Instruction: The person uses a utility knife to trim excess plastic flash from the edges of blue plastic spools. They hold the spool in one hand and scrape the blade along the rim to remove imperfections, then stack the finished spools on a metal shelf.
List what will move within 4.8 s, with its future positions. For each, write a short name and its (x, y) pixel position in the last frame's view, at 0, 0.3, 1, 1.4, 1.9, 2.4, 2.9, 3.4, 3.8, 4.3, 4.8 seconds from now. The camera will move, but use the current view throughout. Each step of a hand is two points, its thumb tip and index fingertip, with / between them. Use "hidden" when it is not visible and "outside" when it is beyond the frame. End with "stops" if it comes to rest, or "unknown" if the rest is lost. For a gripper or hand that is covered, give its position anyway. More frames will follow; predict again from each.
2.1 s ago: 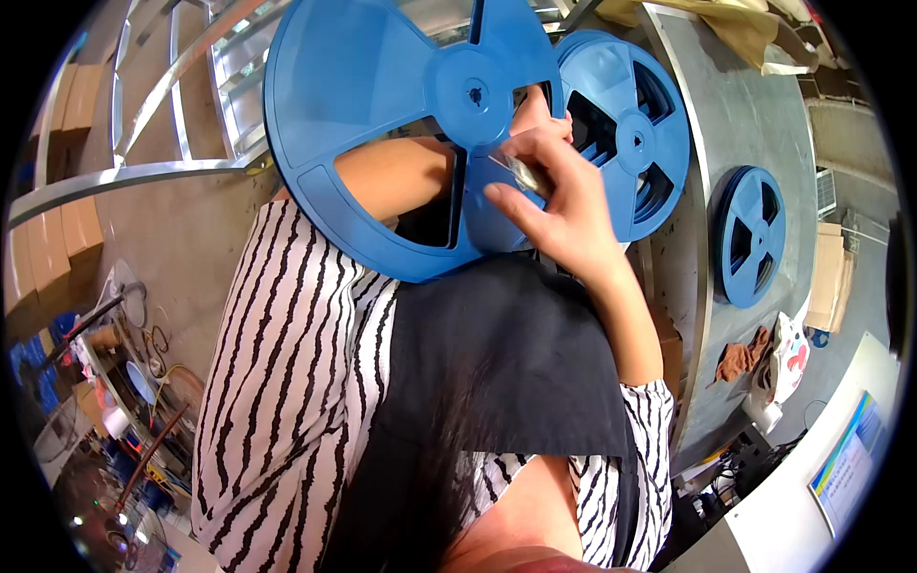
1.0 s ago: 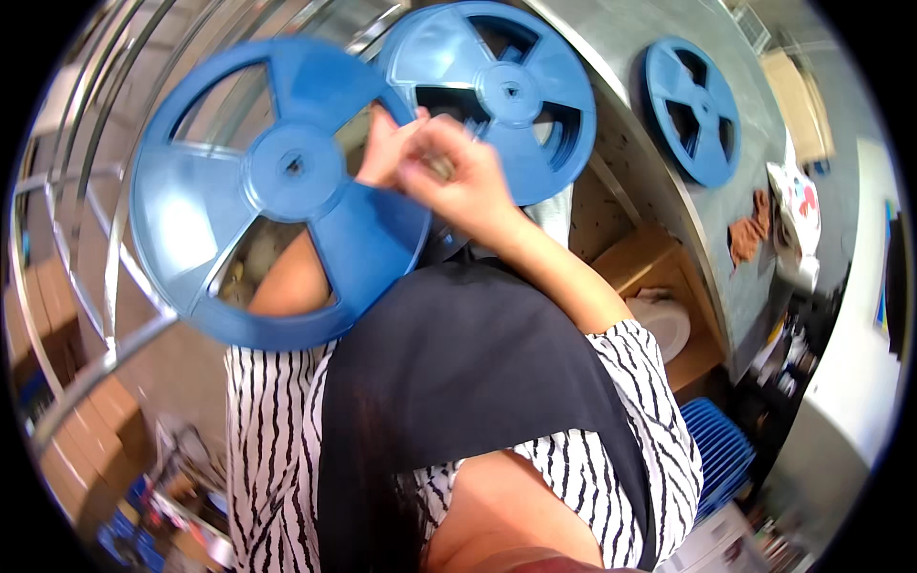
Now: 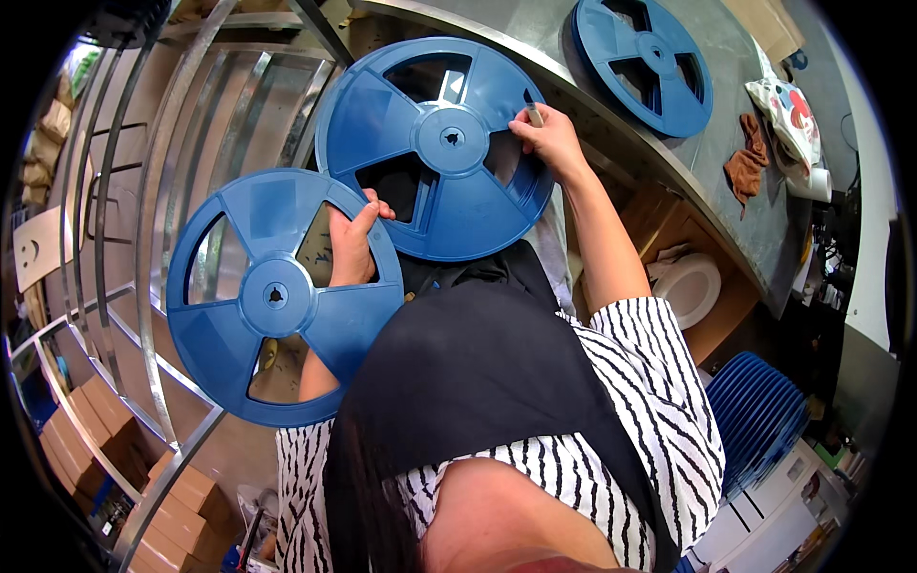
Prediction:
utility knife: (534, 115) (534, 113) (589, 137) (554, 252) (326, 355) (343, 333) (360, 318) (377, 304) stops
blue plastic spool: (451, 139) (451, 139) (441, 138) (320, 400) (272, 333) (310, 241) (317, 252) (309, 247) (307, 257) stops
left hand: (377, 202)/(363, 190) (377, 202)/(361, 189) (370, 201)/(368, 188) (369, 189)/(374, 168) (349, 182)/(340, 160) (381, 150)/(364, 121) (381, 156)/(375, 133) (381, 152)/(367, 125) (379, 156)/(372, 134) (380, 157)/(367, 131) (377, 162)/(363, 138)
right hand: (514, 125)/(520, 127) (512, 125)/(517, 128) (565, 131)/(578, 108) (444, 293)/(457, 169) (348, 357)/(311, 334) (370, 321)/(351, 325) (395, 343)/(385, 343) (367, 319)/(364, 308) (368, 322)/(363, 313) (370, 323)/(366, 313) (371, 322)/(371, 313)

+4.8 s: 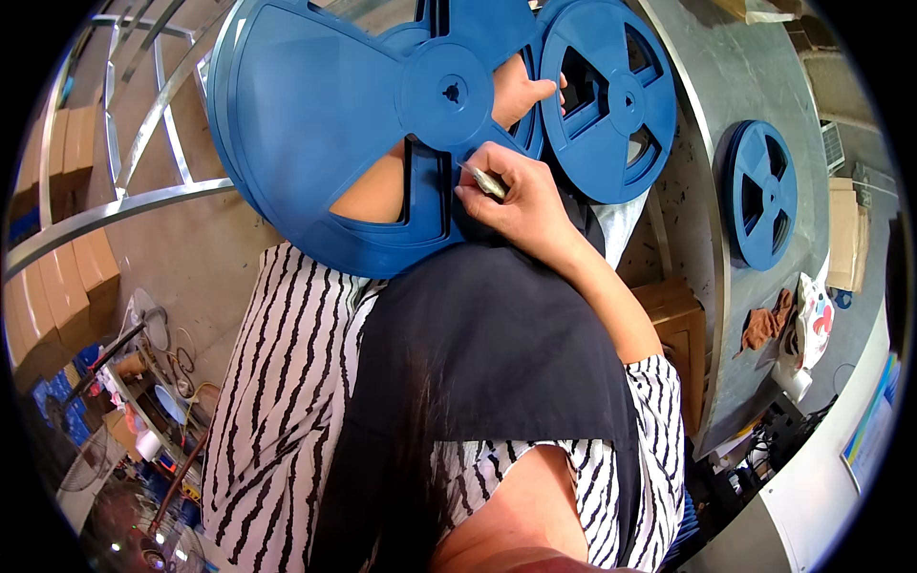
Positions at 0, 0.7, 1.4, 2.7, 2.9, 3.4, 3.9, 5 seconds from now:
utility knife: (487, 182) (483, 209) (484, 208) (657, 160) (654, 160) (654, 160) (673, 192) (492, 159)
blue plastic spool: (449, 95) (432, 98) (431, 99) (364, 100) (367, 100) (365, 99) (363, 101) hidden
blue plastic spool: (628, 102) (628, 102) (628, 102) (628, 102) (628, 102) (628, 102) (631, 113) (457, 66)
left hand: (554, 84)/(558, 59) (546, 86)/(552, 73) (546, 87)/(552, 70) (505, 103)/(511, 89) (505, 105)/(510, 91) (505, 104)/(511, 87) (506, 103)/(511, 86) (543, 68)/(540, 59)
right hand: (467, 191)/(477, 183) (476, 207)/(463, 196) (474, 206)/(458, 191) (638, 153)/(638, 160) (636, 153)/(640, 159) (638, 156)/(639, 166) (661, 176)/(668, 174) (517, 176)/(517, 155)

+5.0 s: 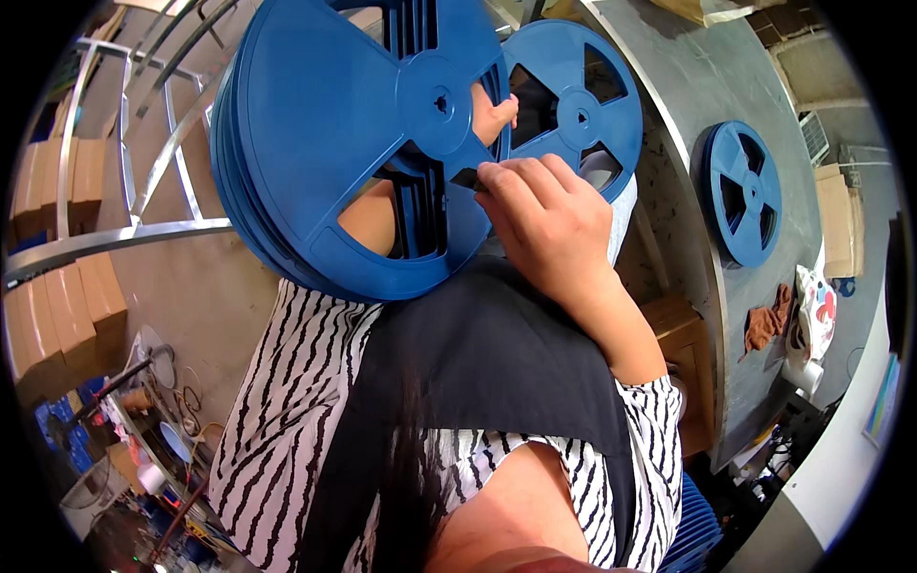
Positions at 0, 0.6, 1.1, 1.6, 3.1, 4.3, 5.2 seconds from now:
utility knife: (470, 179) (452, 187) (449, 231) (487, 185) (618, 159) (685, 194) (516, 174)
blue plastic spool: (438, 103) (449, 109) (446, 109) (454, 108) (376, 113) (373, 115) hidden
blue plastic spool: (580, 117) (580, 117) (580, 117) (580, 117) (580, 117) (605, 109) (490, 101)
left hand: (518, 100)/(515, 92) (522, 105)/(518, 90) (519, 108)/(513, 84) (523, 107)/(516, 99) (489, 122)/(489, 117) (486, 119)/(488, 108) (514, 91)/(504, 63)
right hand: (494, 193)/(490, 172) (485, 196)/(476, 186) (481, 243)/(470, 221) (456, 201)/(465, 192) (607, 159)/(614, 166) (666, 184)/(677, 172) (538, 188)/(538, 172)

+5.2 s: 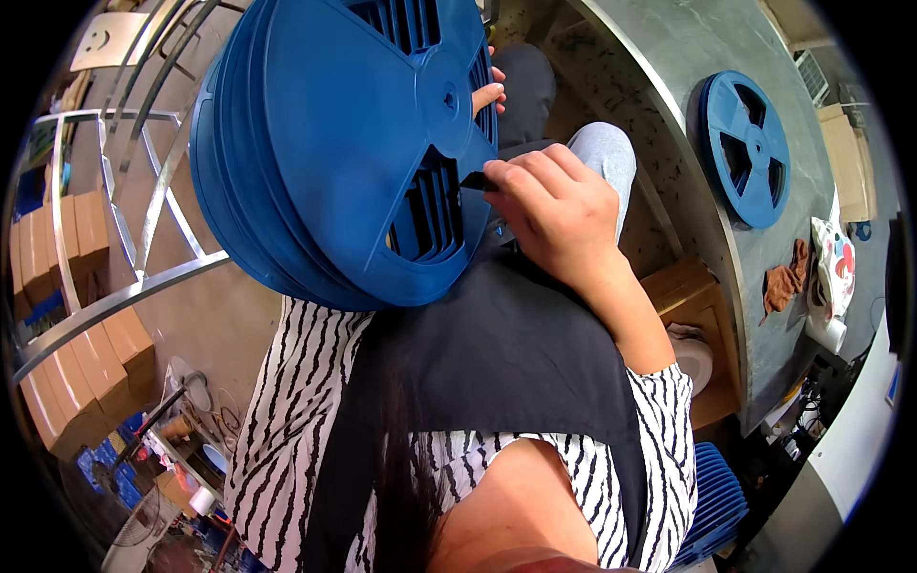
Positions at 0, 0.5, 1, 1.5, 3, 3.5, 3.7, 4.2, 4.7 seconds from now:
utility knife: (479, 180) (462, 186) (490, 179) (475, 190) (537, 142) (547, 123) (550, 117) (559, 102) (595, 125)
blue plastic spool: hidden hidden hidden hidden hidden hidden hidden (406, 260) (422, 282)
blue plastic spool: hidden hidden hidden hidden hidden hidden hidden (417, 222) (434, 231)
blue plastic spool: hidden hidden hidden hidden hidden hidden hidden (425, 189) (450, 183)
blue plastic spool: (447, 100) (446, 106) (411, 107) (420, 117) (379, 121) (362, 37) (405, 59) (501, 81) (521, 79)
left hand: (476, 80)/(462, 51) (480, 72)/(465, 42) (482, 65)/(467, 33) (484, 65)/(467, 32) (477, 64)/(461, 28) (510, 26)/(535, 24) (540, 58)/(574, 64) (591, 133)/(611, 148) (601, 145)/(631, 172)
right hand: (506, 190)/(500, 176) (494, 196)/(492, 188) (460, 195)/(468, 188) (452, 208)/(462, 202) (500, 143)/(505, 142) (586, 3)/outside (561, 27)/(553, 16) (552, 116)/(547, 97) (581, 132)/(577, 121)

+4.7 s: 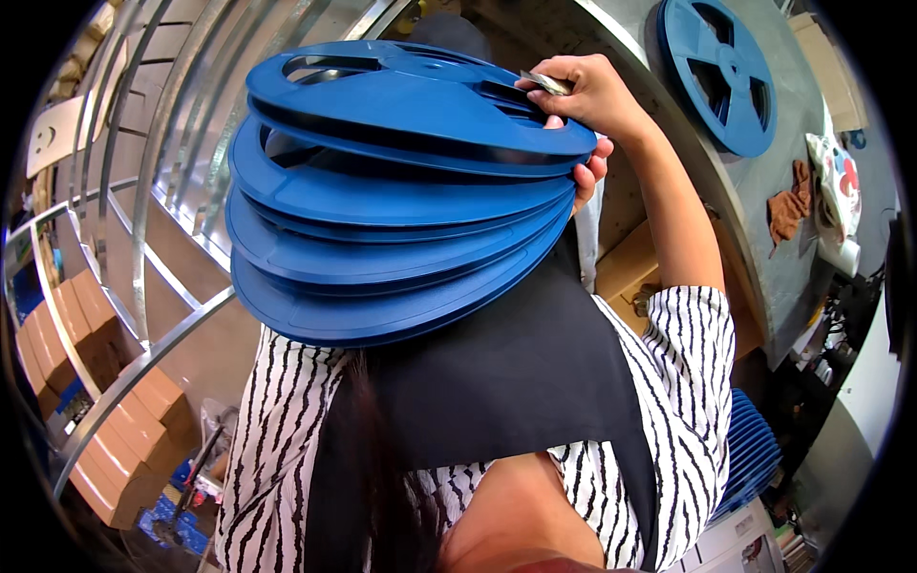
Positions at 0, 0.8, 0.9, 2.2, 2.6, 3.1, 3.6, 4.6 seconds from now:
utility knife: (546, 83) hidden hidden hidden (606, 110) (612, 104) (617, 99) (597, 112)
blue plastic spool: (394, 298) (401, 234) (401, 232) hidden hidden hidden hidden hidden
blue plastic spool: (394, 244) (406, 180) (406, 178) hidden hidden hidden hidden hidden
blue plastic spool: (398, 189) (416, 109) (416, 106) hidden hidden hidden hidden hidden
blue plastic spool: (423, 69) (501, 48) (502, 45) (418, 96) (432, 123) (428, 82) (534, 65) (91, 144)
left hand: (553, 107)/(595, 128) (594, 123)/(619, 139) (595, 124)/(618, 139) (337, 95)/(319, 84) (329, 141)/(293, 121) (266, 157)/(309, 115) (454, 33)/(489, 29) (82, 213)/(122, 82)
right hand: (532, 95)/(525, 84) (571, 90)/(578, 76) (572, 92)/(579, 78) (550, 80)/(535, 48) (589, 95)/(568, 74) (528, 70)/(520, 58) (605, 93)/(597, 77) (594, 89)/(588, 79)

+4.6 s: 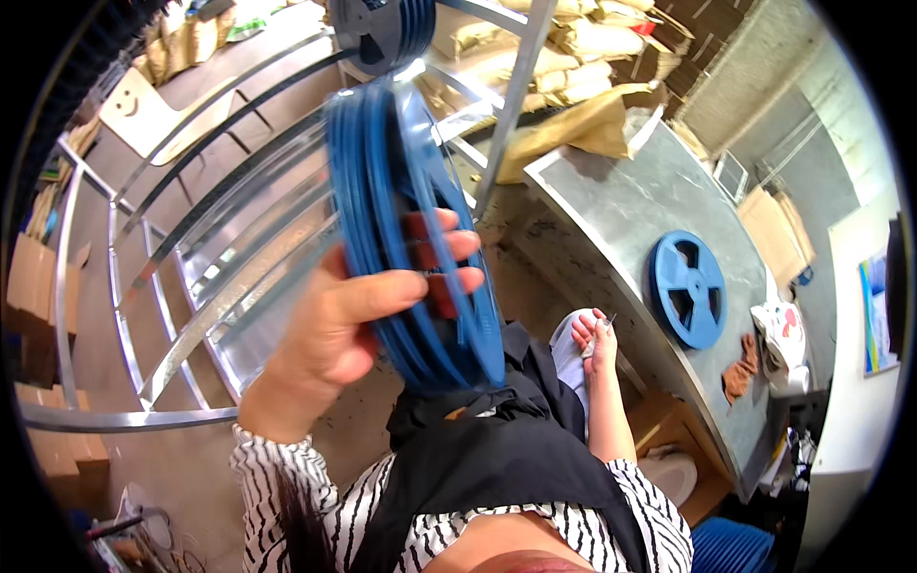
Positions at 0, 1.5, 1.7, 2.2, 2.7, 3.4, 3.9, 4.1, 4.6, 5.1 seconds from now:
utility knife: (599, 335) (633, 347) (636, 350) (635, 344) (687, 352) (711, 333) (658, 355) (642, 345) (644, 325) (648, 307)
blue plastic spool: (415, 236) (341, 32) (345, 30) (341, 27) hidden hidden hidden hidden hidden hidden
short stack of blue plastic spools: (695, 286) (695, 286) (695, 286) (695, 286) (695, 286) (679, 282) (605, 317) (574, 328) (557, 314) (559, 314)
left hand: (418, 285)/(438, 213) (314, 38)/(310, 56) (331, 41)/(352, 56) (324, 31)/(330, 42) (500, 157)/(500, 151) (641, 243)/(628, 233) (547, 324)/(524, 287) (501, 345)/(475, 316) (507, 272)/(497, 258) (504, 268)/(492, 262)
right hand: (600, 318)/(594, 311) (632, 336)/(626, 334) (636, 337)/(630, 336) (633, 335)/(627, 332) (680, 338)/(683, 330) (707, 325)/(712, 319) (651, 344)/(655, 330) (631, 338)/(632, 324) (631, 319)/(630, 304) (634, 304)/(632, 289)

